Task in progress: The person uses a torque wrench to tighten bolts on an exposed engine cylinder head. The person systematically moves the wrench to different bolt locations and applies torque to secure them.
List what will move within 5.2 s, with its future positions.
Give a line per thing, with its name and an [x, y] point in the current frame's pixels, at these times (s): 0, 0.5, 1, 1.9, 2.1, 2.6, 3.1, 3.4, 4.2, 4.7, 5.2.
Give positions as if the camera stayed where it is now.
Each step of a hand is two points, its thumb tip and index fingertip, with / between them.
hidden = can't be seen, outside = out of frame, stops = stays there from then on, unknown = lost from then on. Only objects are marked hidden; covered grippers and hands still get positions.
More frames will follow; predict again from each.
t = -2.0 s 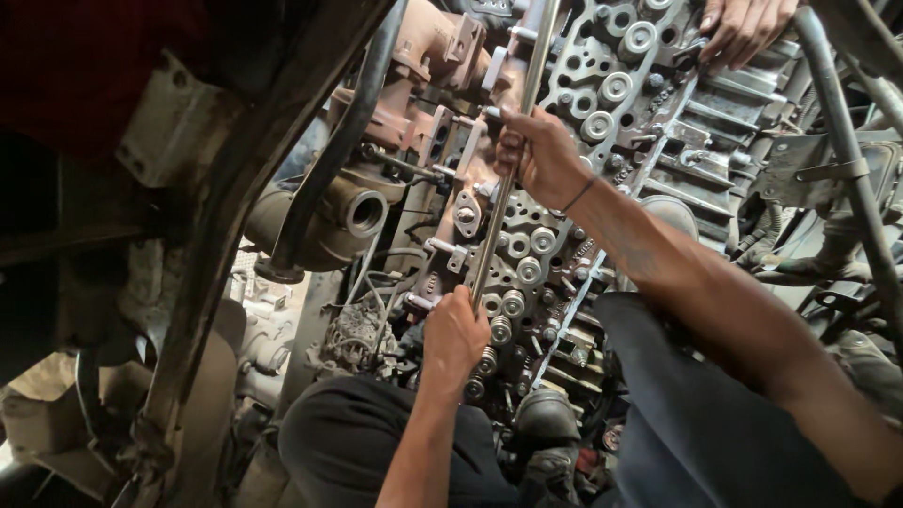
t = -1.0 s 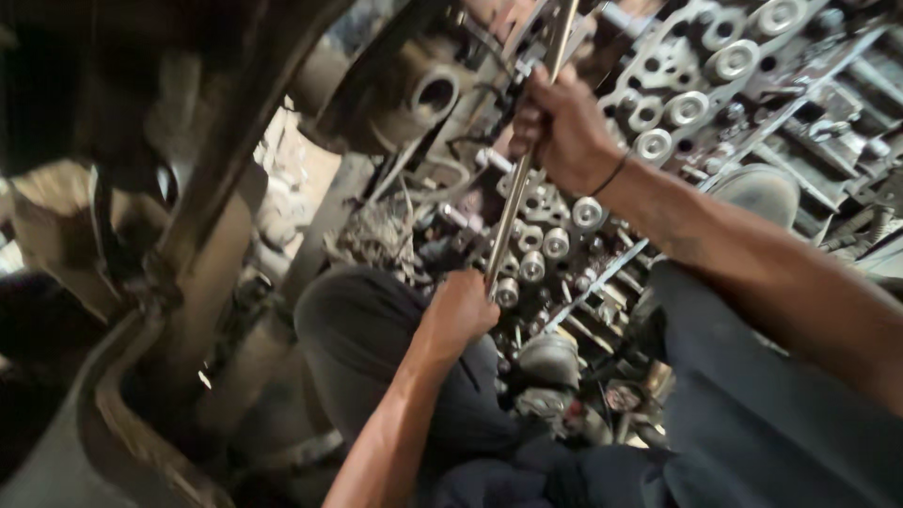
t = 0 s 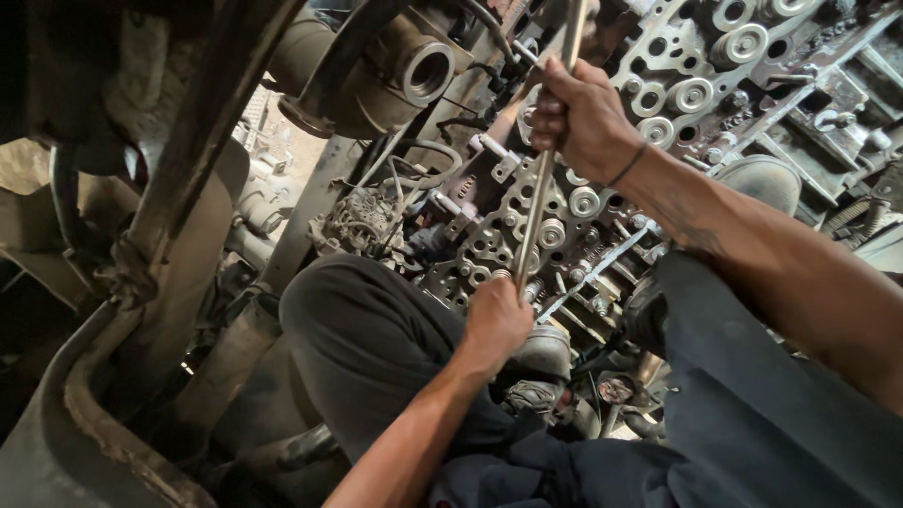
long steel torque wrench with socket: [560, 92] [588, 91] [624, 75] [798, 93] [839, 161] [879, 183] [861, 118] [718, 48] [735, 71] [732, 71] [872, 191]
left hand: [524, 296]/[511, 299] [535, 302]/[529, 299] [538, 298]/[528, 290] [602, 292]/[573, 290] [579, 318]/[560, 303] [548, 319]/[545, 312] [555, 339]/[548, 339] [560, 330]/[551, 316] [538, 318]/[542, 307] [533, 315]/[541, 309] [542, 320]/[540, 327]
right hand: [550, 59]/[553, 89] [579, 67]/[585, 97] [602, 99]/[611, 127] [743, 48]/[808, 70] [816, 88]/outside outside [871, 122]/outside [736, 53]/[768, 41] [772, 43]/[778, 39] [765, 56]/[778, 47] outside

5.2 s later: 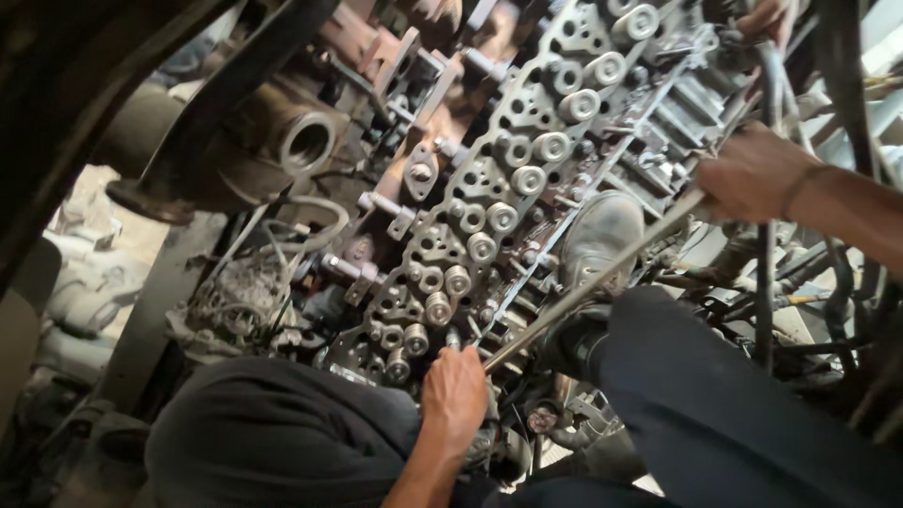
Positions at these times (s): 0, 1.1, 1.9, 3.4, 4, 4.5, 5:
long steel torque wrench with socket: [691, 200] [556, 96] [561, 115] [663, 169] stops
right hand: [709, 201]/[724, 199] [568, 100]/[584, 91] [572, 95]/[570, 85] [681, 164]/[715, 161] [677, 172]/[695, 167] [679, 168]/[697, 162] [679, 166]/[703, 165]

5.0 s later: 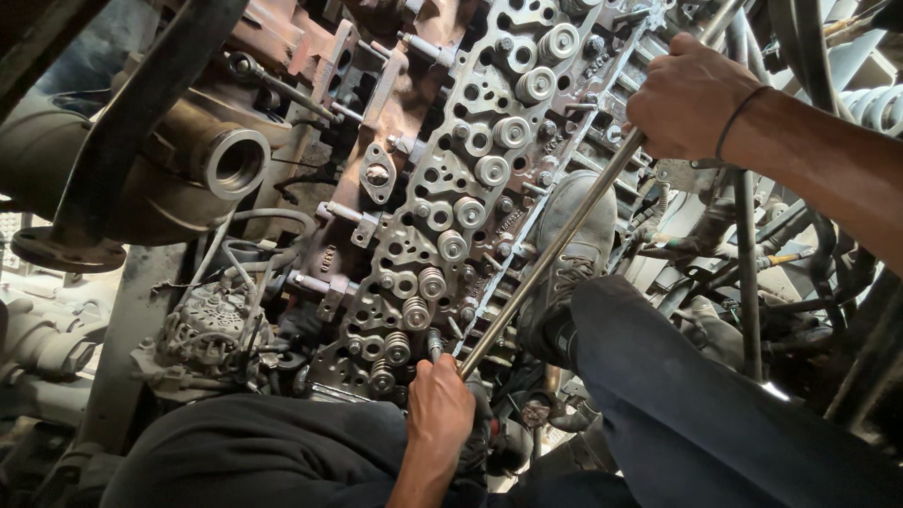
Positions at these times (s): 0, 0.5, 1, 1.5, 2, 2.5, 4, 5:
long steel torque wrench with socket: [631, 145] [647, 164] [687, 233] [683, 209] [680, 207] [672, 200] [504, 100] [411, 108]
left hand: [453, 373]/[449, 371] [451, 373]/[450, 371] [455, 371]/[454, 376] [456, 377]/[455, 378] [457, 376]/[454, 375] [460, 376]/[459, 373] [472, 377]/[469, 372] [442, 367]/[451, 365]
right hand: [653, 137]/[677, 133] [673, 159]/[692, 153] [707, 233]/[721, 223] [709, 211]/[728, 200] [705, 209]/[724, 198] [704, 196]/[722, 189] [531, 73]/[526, 61] [539, 95]/[540, 77]

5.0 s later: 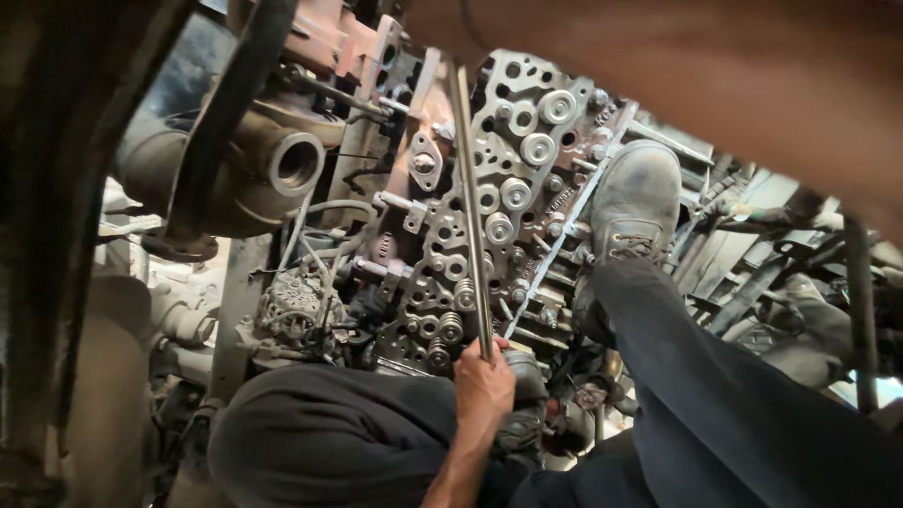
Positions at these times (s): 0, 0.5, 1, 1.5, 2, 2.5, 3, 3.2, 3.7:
long steel torque wrench with socket: [459, 92] [598, 88] [595, 96] [600, 91] [600, 90] [604, 88] [613, 87] [614, 85] [647, 93]
right hand: [596, 63]/[596, 43] [628, 74]/[633, 49] [630, 79]/[642, 58] [636, 75]/[648, 57] [638, 75]/[654, 55] [638, 70]/[650, 53] [643, 66]/[663, 44] [645, 64]/[665, 46] [677, 70]/[712, 61]

